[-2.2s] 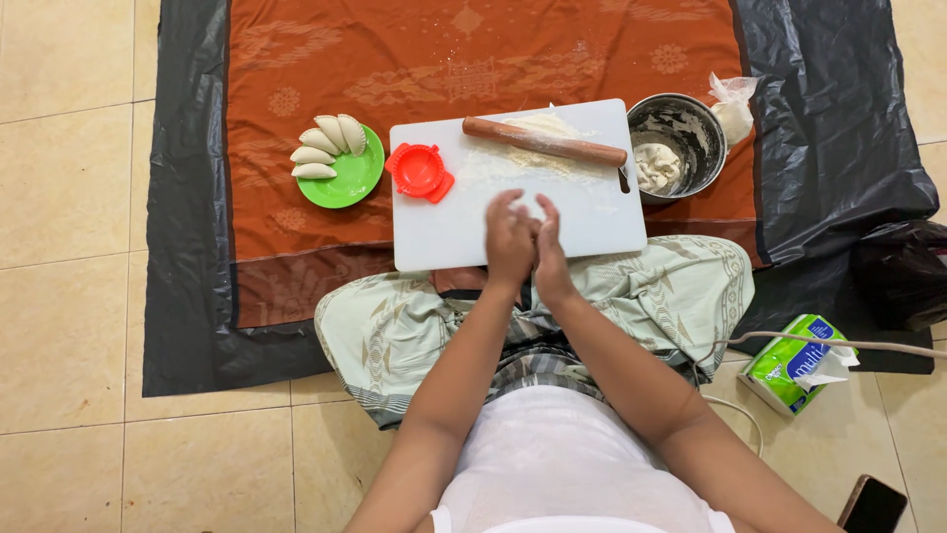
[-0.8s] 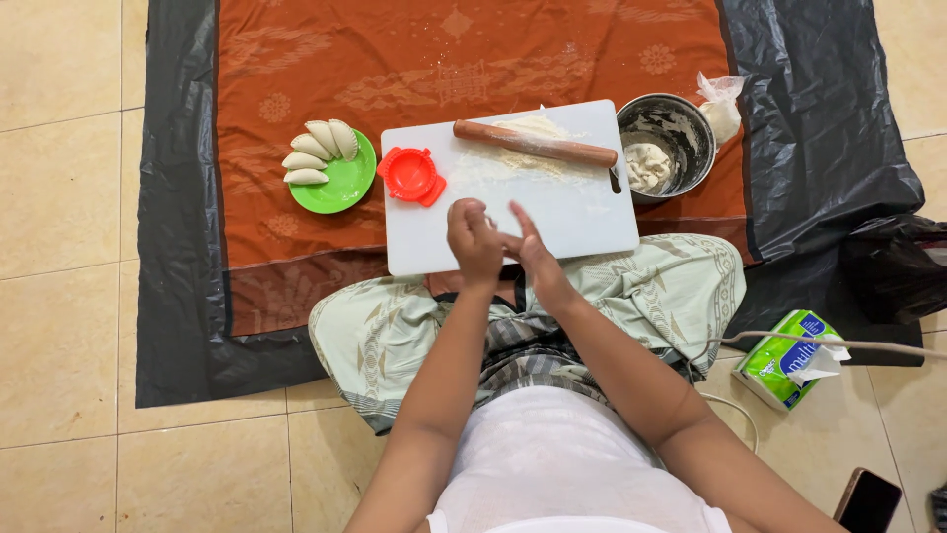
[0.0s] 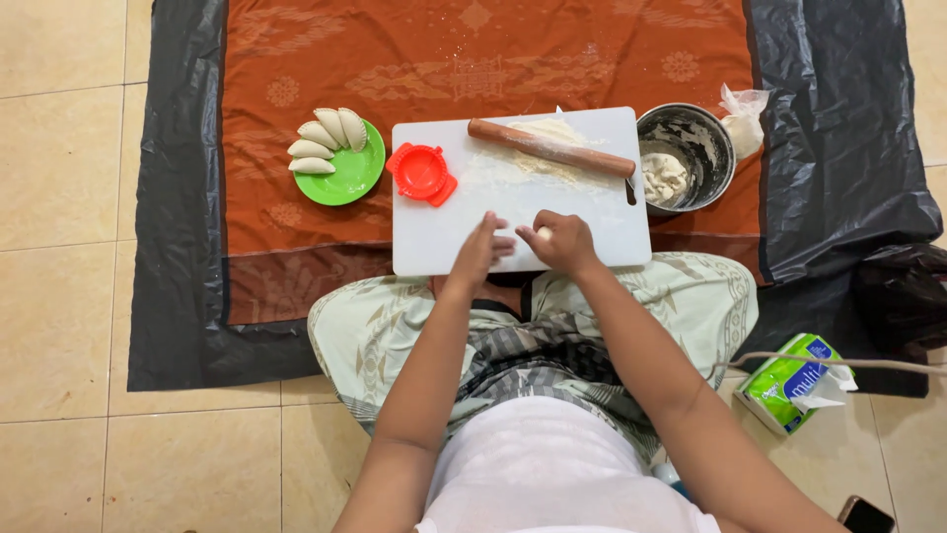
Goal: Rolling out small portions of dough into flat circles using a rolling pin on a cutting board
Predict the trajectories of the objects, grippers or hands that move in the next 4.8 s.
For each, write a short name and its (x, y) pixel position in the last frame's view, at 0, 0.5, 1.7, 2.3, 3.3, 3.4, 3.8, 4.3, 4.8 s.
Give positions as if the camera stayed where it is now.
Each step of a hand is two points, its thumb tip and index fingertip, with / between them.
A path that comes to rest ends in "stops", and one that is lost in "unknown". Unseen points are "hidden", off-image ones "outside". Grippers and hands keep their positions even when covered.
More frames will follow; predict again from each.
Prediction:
small piece of dough: (543, 234) hidden (524, 176) hidden (509, 183) (519, 190) (560, 218) (541, 217) (514, 217)
left hand: (489, 212)/(505, 223) (461, 223)/(466, 227) (476, 235)/(476, 232) (481, 238)/(480, 233) (480, 241)/(481, 237) (480, 240)/(479, 237) (476, 240)/(476, 237) (476, 241)/(476, 238) (478, 232)/(477, 231)
right hand: (520, 230)/(539, 234) (503, 238)/(513, 203) (515, 184)/(510, 178) (589, 193)/(585, 187) (512, 185)/(504, 177) (492, 210)/(483, 202) (558, 226)/(555, 210) (542, 227)/(539, 205) (515, 206)/(513, 206)

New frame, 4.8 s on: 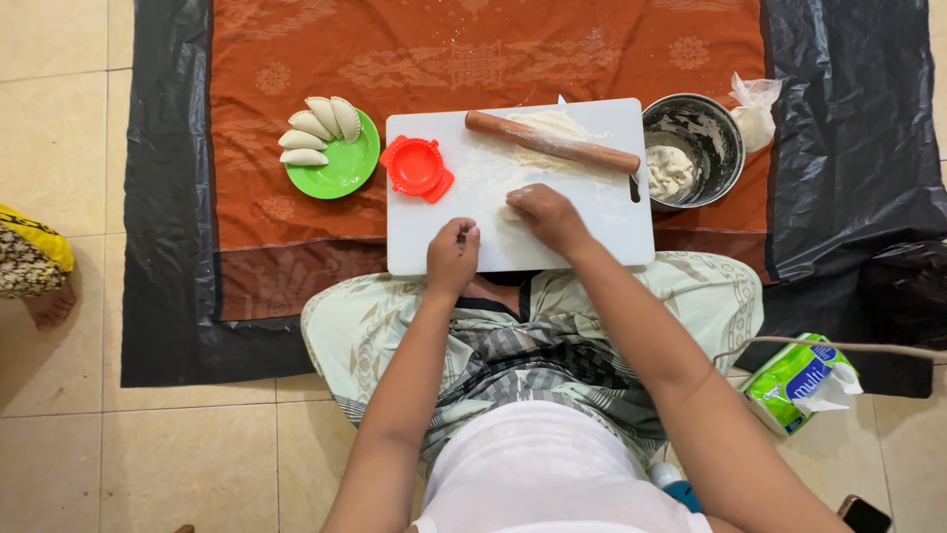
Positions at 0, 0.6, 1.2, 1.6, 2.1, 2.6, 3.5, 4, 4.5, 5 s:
wooden rolling pin: (552, 142) (546, 155) (528, 186) (533, 209) (528, 184) (531, 199) (576, 167) (564, 187) (550, 190) (549, 213)
small piece of dough: (512, 213) (516, 204) (516, 204) (516, 204) (516, 204) (516, 204) (527, 195) (542, 198) stops
left hand: (475, 230)/(474, 228) (457, 190)/(433, 160) (498, 142)/(472, 115) (507, 184)/(480, 153) (512, 155)/(491, 118) (507, 189)/(489, 150) (528, 209)/(527, 201) (486, 193)/(468, 169) (521, 151)/(495, 119) (520, 204)/(500, 172)
right hand: (514, 203)/(511, 203) (584, 167)/(587, 158) (555, 157)/(560, 138) (557, 209)/(564, 179) (549, 149)/(571, 124) (555, 186)/(569, 162) (600, 199)/(618, 180) (594, 211)/(607, 195) (575, 154)/(592, 121) (566, 227)/(583, 189)

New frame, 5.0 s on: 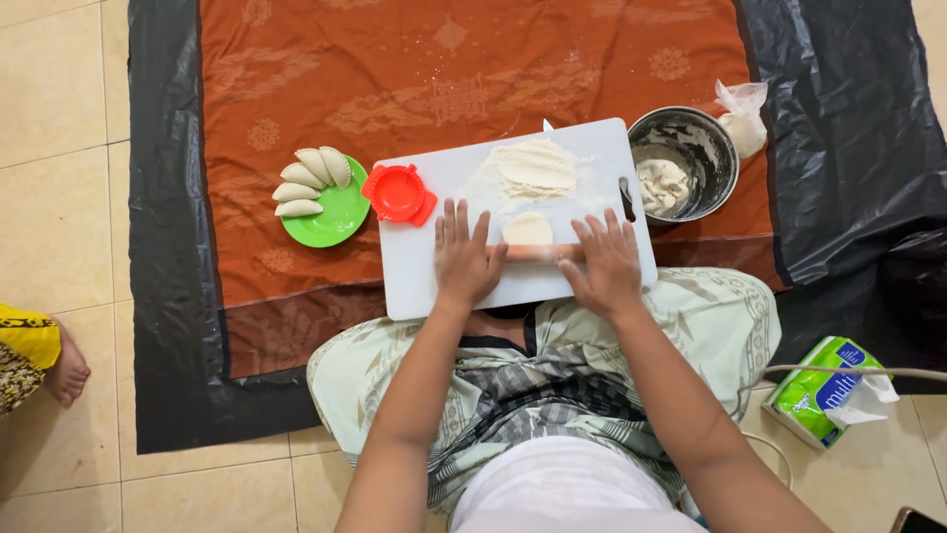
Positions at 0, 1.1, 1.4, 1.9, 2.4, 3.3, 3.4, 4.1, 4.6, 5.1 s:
wooden rolling pin: (539, 253) (574, 195) (596, 179) (592, 191) (546, 232) (542, 224) (539, 209) (545, 219) (552, 228) (566, 206)
small piece of dough: (528, 234) (528, 234) (529, 224) (538, 215) (530, 228) stops
left hand: (509, 246)/(487, 214) (536, 272)/(527, 246) (538, 243)/(546, 226) (518, 225)/(513, 208) (511, 216)/(488, 194) (515, 220)/(488, 191) (514, 188)/(487, 158) (519, 213)/(482, 171) (525, 242)/(490, 209) (470, 254)/(461, 233)
right hand: (558, 264)/(572, 223) (608, 226)/(620, 209) (622, 223)/(641, 207) (619, 226)/(644, 210) (567, 221)/(579, 182) (563, 210)/(579, 177) (556, 178)/(576, 146) (572, 211)/(585, 182) (579, 220)/(589, 189) (605, 236)/(619, 216)

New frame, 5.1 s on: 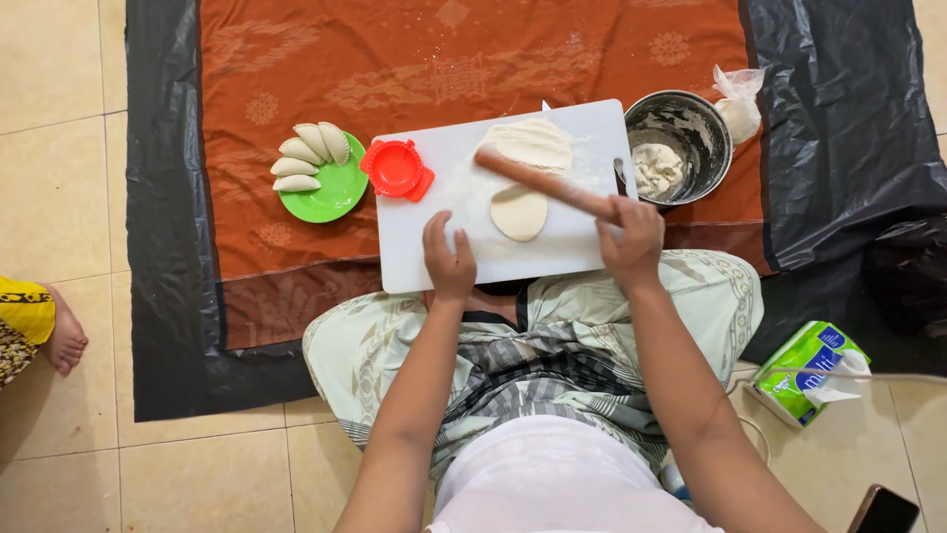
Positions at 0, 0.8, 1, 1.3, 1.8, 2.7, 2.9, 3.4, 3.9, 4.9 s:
wooden rolling pin: (555, 187) (622, 138) (621, 137) (622, 138) (527, 241) (518, 221) (508, 206) (513, 241) (510, 218) (565, 176)
small piece of dough: (518, 213) (529, 214) (498, 213) (514, 216) (502, 220) stops
left hand: (459, 231)/(450, 210) (522, 204)/(514, 206) (493, 200)/(487, 201) (530, 235)/(522, 216) (501, 240)/(469, 198) (485, 208)/(463, 178) (466, 166)/(438, 141) (487, 244)/(463, 213) (483, 202)/(459, 174) (510, 239)/(483, 203)
right hand: (592, 218)/(606, 198) (617, 203)/(616, 186) (616, 204)/(615, 187) (617, 206)/(615, 190) (559, 251)/(550, 230) (540, 190)/(545, 172) (532, 145)/(541, 136) (541, 240)/(546, 212) (534, 187)/(544, 165) (593, 214)/(611, 197)

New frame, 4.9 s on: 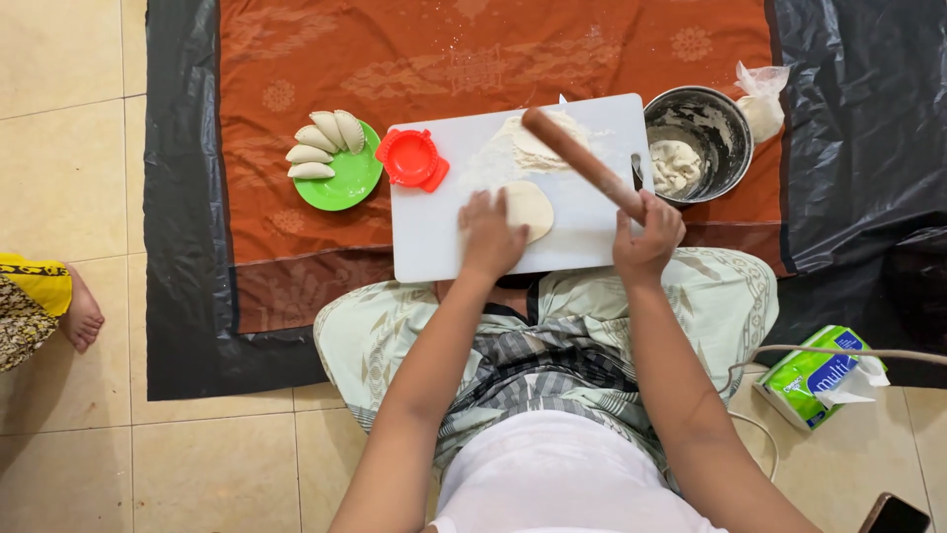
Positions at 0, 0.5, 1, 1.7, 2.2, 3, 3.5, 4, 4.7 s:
wooden rolling pin: (589, 167) (588, 170) (582, 173) (583, 174) (582, 177) (566, 190) (533, 192) (536, 221) (539, 224)
small piece of dough: (521, 213) (533, 210) (527, 205) (526, 202) (526, 193) (516, 207) stops
left hand: (528, 230)/(502, 192) (529, 195)/(519, 191) (508, 189)/(498, 172) (555, 226)/(555, 229) (536, 205)/(539, 200) (463, 198)/(445, 181) (494, 163)/(473, 133) (505, 233)/(472, 194) (508, 246)/(478, 202)
right hand: (615, 208)/(636, 192) (618, 207)/(639, 191) (613, 206)/(633, 192) (615, 206)/(635, 191) (613, 207)/(633, 192) (602, 219)/(618, 201) (563, 159)/(574, 136) (567, 227)/(573, 196) (568, 239)/(575, 207)

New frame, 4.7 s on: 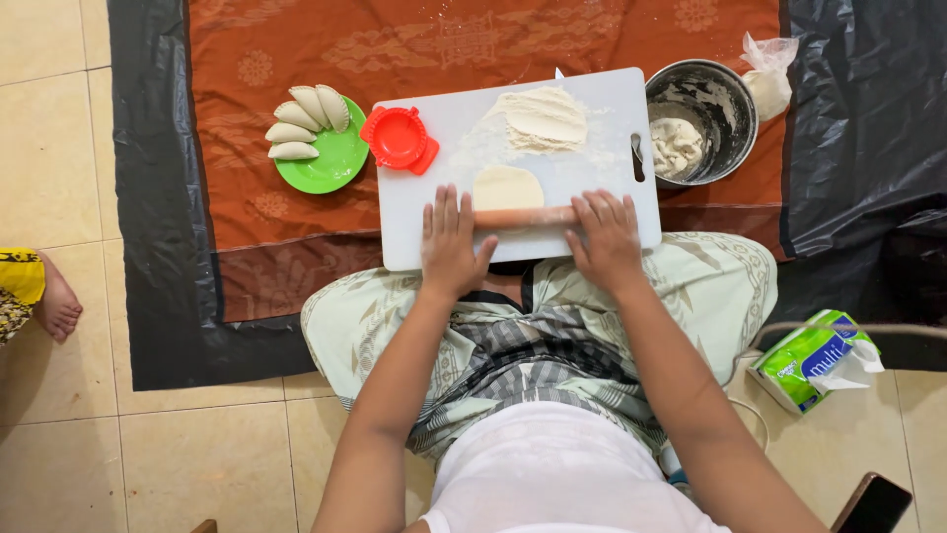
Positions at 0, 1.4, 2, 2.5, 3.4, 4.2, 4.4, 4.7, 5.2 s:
wooden rolling pin: (533, 218) (603, 137) (596, 140) (589, 143) stops
small piece of dough: (507, 195) (516, 199) (511, 202) (511, 204) (516, 202) (517, 191) (515, 188) (471, 177) (531, 201)
left hand: (501, 241)/(469, 196) (515, 198)/(497, 182) (500, 197)/(488, 189) (502, 208)/(491, 193) (527, 211)/(499, 195) (526, 197)/(502, 177) (518, 196)/(494, 175) (485, 191)/(456, 158) (524, 231)/(507, 195)
right hand: (563, 231)/(571, 198) (628, 193)/(647, 179) (625, 195)/(642, 182) stops

